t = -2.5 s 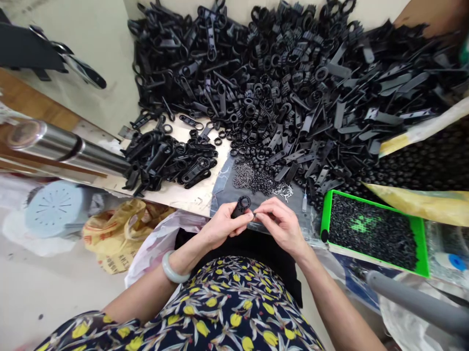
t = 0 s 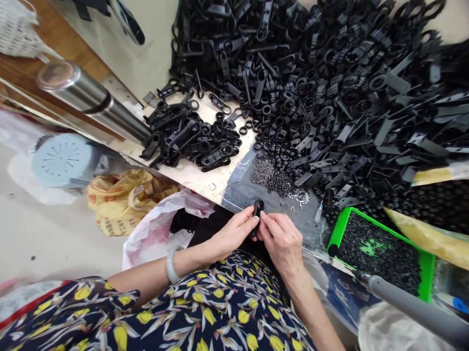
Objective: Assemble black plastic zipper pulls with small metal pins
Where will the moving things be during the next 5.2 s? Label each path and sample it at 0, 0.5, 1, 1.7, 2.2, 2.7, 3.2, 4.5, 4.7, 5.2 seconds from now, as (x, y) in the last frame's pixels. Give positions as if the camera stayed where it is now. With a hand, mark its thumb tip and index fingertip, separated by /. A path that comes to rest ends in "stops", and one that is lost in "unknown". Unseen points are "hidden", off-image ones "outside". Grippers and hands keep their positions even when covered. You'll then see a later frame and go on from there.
black plastic zipper pull: (256, 216) (256, 213) (256, 212) (256, 211) (255, 210) (254, 209) (255, 210) (273, 205) stops
left hand: (265, 218)/(268, 217) (262, 216)/(266, 218) (260, 217)/(266, 216) (258, 216)/(263, 216) (258, 215)/(260, 216) (260, 216)/(257, 217) (255, 225)/(262, 213) (273, 195)/(279, 196) (276, 196)/(283, 198) (286, 201)/(286, 200)
right hand: (264, 221)/(257, 214) (262, 221)/(257, 214) (262, 219)/(258, 215) (259, 218)/(259, 214) (264, 220)/(262, 221) (261, 217)/(260, 217) (261, 226)/(257, 222) (282, 226)/(276, 213) (278, 227)/(273, 214) (277, 232)/(275, 216)

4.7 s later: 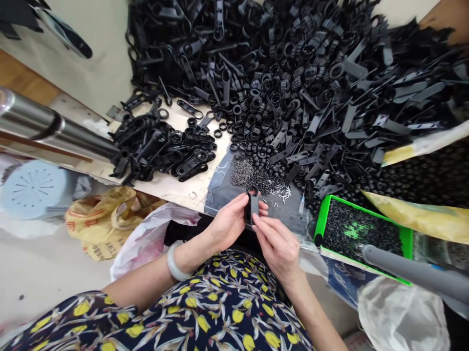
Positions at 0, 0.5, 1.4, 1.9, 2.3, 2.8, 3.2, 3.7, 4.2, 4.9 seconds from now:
left hand: (251, 196)/(260, 196) (261, 200)/(264, 198) (259, 202)/(261, 199) (251, 206)/(256, 198) (252, 206)/(259, 202) (255, 209)/(260, 207) (261, 214)/(268, 211) (259, 226)/(268, 209) (231, 201)/(242, 188) (261, 169)/(263, 167)
right hand: (258, 227)/(250, 215) (259, 231)/(252, 217) (257, 231)/(255, 220) (249, 226)/(255, 214) (250, 223)/(248, 217) (249, 224)/(248, 219) (255, 223)/(252, 220) (253, 213)/(247, 200) (250, 216)/(245, 203) (252, 212)/(250, 205)

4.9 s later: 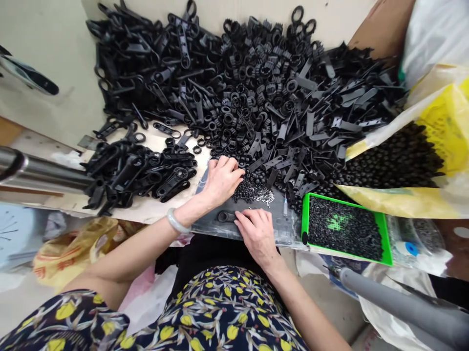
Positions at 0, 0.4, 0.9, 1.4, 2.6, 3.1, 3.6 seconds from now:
gray press lever handle: (405, 306) (405, 306) (405, 306) (405, 306) (405, 306) (405, 306) (411, 280)
left hand: (242, 178)/(243, 175) (243, 181)/(245, 180) (240, 227)/(243, 223) (240, 228)/(238, 216) (250, 223)/(250, 221) stops
right hand: (238, 221)/(235, 214) (261, 214)/(258, 209) (247, 205)/(249, 207) (248, 203)/(248, 204) (255, 223)/(253, 224) (265, 245)/(256, 233) (339, 252)/(355, 231)

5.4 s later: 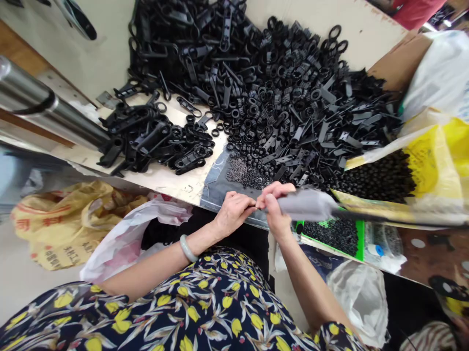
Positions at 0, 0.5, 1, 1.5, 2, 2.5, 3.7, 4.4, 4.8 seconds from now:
left hand: (255, 207)/(254, 207) (206, 225)/(208, 221) (188, 175)/(190, 163) (192, 155)/(188, 155) (194, 155)/(193, 159) (238, 181)/(237, 184) (236, 181)/(235, 183) (248, 188)/(246, 176) (249, 192)/(247, 183)

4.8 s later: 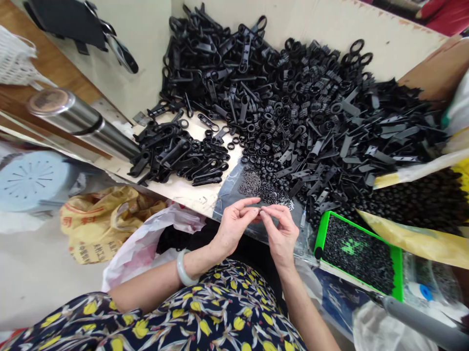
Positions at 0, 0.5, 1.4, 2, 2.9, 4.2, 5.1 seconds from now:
small metal pin: (260, 209) (263, 211) (263, 215) (262, 216) (258, 215) (266, 228) hidden
left hand: (262, 210)/(260, 200) (264, 212)/(263, 203) (264, 217)/(262, 201) (265, 221)/(264, 201) (259, 218)/(254, 193) (265, 224)/(261, 214) (260, 235)/(258, 221)
right hand: (264, 214)/(262, 210) (266, 215)/(265, 213) (266, 219)/(265, 216) (266, 222)/(262, 219) (260, 219)/(258, 217) (269, 233)/(269, 231) (259, 229)/(256, 226)

